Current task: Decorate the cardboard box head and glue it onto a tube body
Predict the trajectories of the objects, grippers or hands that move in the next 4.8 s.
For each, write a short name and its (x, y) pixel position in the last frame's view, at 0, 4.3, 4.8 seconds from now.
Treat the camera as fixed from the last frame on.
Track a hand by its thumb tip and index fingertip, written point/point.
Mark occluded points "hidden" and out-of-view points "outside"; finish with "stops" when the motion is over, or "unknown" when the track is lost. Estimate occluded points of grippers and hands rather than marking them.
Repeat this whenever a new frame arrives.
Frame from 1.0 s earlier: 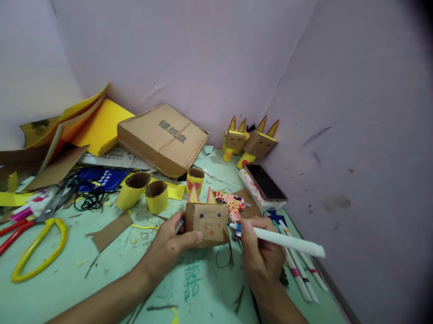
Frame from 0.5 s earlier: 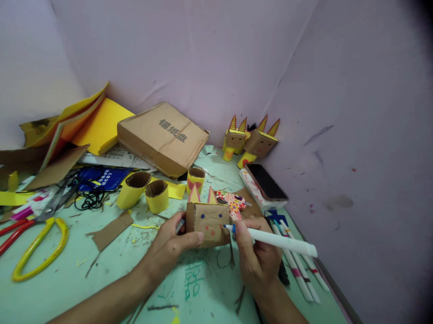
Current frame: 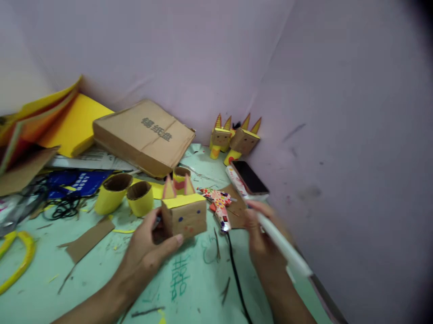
white marker with blue tip: (276, 236) (211, 267) (211, 267)
white marker with red tip and yellow band: hidden outside (291, 294)
left hand: (183, 228)/(173, 209) outside (197, 301)/(190, 311)

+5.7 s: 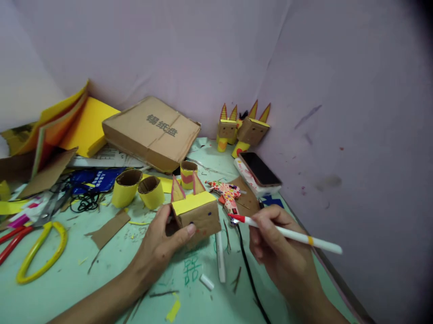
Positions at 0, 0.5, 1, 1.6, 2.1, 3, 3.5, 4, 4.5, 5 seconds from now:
white marker with red tip and yellow band: (286, 234) (269, 244) (261, 238) (258, 235) (259, 234) (260, 236) (259, 237) (259, 234) (258, 245) (247, 248)
right hand: (256, 216)/(254, 226) (242, 230)/(231, 240) (235, 226)/(227, 235) (232, 225)/(226, 234) (232, 225)/(226, 235) (231, 225)/(226, 241) (230, 226)/(225, 238) (232, 223)/(225, 235) (226, 233)/(220, 248) (216, 234)/(211, 246)

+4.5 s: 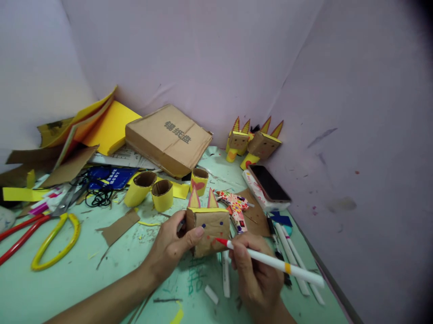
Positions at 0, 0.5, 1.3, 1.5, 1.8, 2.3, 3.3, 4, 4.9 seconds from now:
cardboard box head with pointed ears: (209, 230) (208, 230) (209, 231) (208, 231) (209, 231) (208, 230) (214, 222) stops
white marker with red tip and yellow band: (270, 261) (259, 263) (259, 259) (258, 259) (259, 258) (259, 257) (306, 296) (259, 300) (237, 319)
white marker cap with bluish rim: hidden hidden hidden hidden hidden hidden (173, 242) (194, 293) (191, 321)
left hand: (205, 225)/(202, 220) (205, 228)/(201, 221) (204, 229)/(201, 221) (204, 228)/(199, 224) (204, 229)/(200, 222) (204, 227)/(202, 221) (189, 244)/(188, 230) (199, 301)/(219, 263) (204, 274)/(215, 262)
right hand: (237, 245)/(230, 260) (227, 245)/(221, 256) (226, 244)/(223, 260) (227, 243)/(222, 259) (228, 244)/(223, 258) (230, 244)/(223, 258) (280, 270)/(260, 271) (238, 286)/(230, 311) outside

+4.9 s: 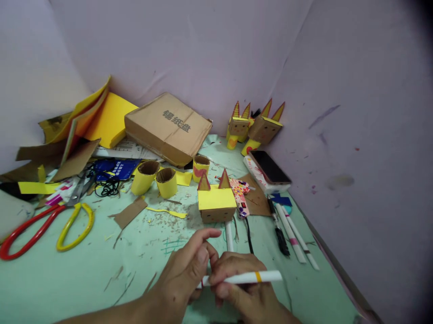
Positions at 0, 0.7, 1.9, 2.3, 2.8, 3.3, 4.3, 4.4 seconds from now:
cardboard box head with pointed ears: (216, 203) (216, 203) (216, 203) (216, 203) (216, 203) (216, 203) (175, 189) (176, 190)
white marker with red tip and yellow band: (239, 278) (283, 255) (260, 259) (325, 239) (296, 234) (291, 232) stops
white marker cap: hidden (217, 264) (225, 263) (315, 203) (283, 206) hidden hidden hidden
white marker cap with bluish rim: (200, 283) hidden hidden hidden (175, 218) hidden hidden hidden
left hand: (209, 246)/(219, 238) (213, 263)/(217, 272) (225, 262)/(224, 280) (194, 214)/(191, 214) (188, 200)/(188, 201) (202, 219)/(191, 185) (172, 206)/(168, 183) unknown
right hand: (217, 293)/(205, 291) (265, 247)/(255, 254) (244, 258)/(236, 260) (317, 244)/(301, 219) (299, 234)/(281, 214) (291, 228)/(278, 221) (337, 221)/(329, 211) (330, 218)/(322, 210)

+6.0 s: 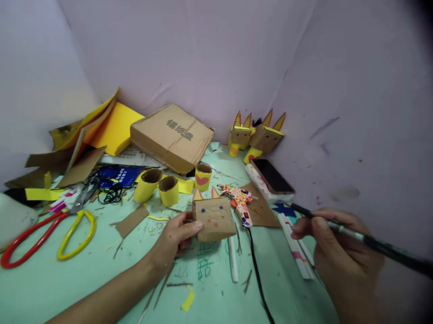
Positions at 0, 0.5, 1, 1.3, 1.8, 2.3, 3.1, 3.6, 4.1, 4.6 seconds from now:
cardboard box head with pointed ears: (214, 219) (204, 208) (207, 211) (206, 211) (207, 214) (205, 208) (216, 215) (213, 215) (216, 217) (218, 218)
white marker with blue tip: (233, 257) (233, 257) (233, 257) (233, 257) (233, 263) (260, 246) (253, 219) (318, 219) (287, 238) (280, 234)
black pen: (359, 237) (284, 232) (289, 245) (290, 240) (290, 240) (290, 240) (290, 240) hidden hidden hidden
left hand: (204, 222)/(203, 222) (197, 215)/(195, 206) (200, 216)/(199, 206) (199, 217)/(199, 205) (199, 225)/(197, 203) (195, 222)/(191, 197) (209, 230)/(208, 200) (207, 225)/(207, 206) (212, 225)/(209, 207) (214, 228)/(210, 208)
right hand: (308, 216)/(308, 216) (287, 228)/(266, 222) (294, 233)/(276, 215) (239, 238)/(229, 242) (237, 246)/(232, 250) (245, 236)/(243, 239) (234, 229)/(238, 204) (307, 207)/(288, 203) (263, 223)/(255, 229) (254, 220)/(248, 229)

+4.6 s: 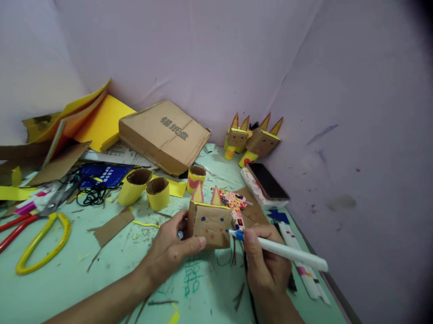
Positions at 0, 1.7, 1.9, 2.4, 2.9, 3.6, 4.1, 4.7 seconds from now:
cardboard box head with pointed ears: (210, 226) (191, 212) (198, 217) (203, 223) stops
white marker with blue tip: (279, 249) (213, 263) stops
black pen: hidden (298, 246) (376, 238) (287, 273) (289, 259) (285, 259) stops
white marker cap with bluish rim: (181, 234) hidden (170, 235) (175, 234) stops
left hand: (205, 237)/(202, 214) (187, 224)/(181, 204) (193, 230)/(188, 208) (199, 233)/(195, 212) stops
right hand: (250, 230)/(243, 240) (302, 235)/(299, 240) (318, 230)/(327, 235) (243, 235)/(240, 231) (239, 226)/(238, 242) (237, 227)/(236, 245) stops

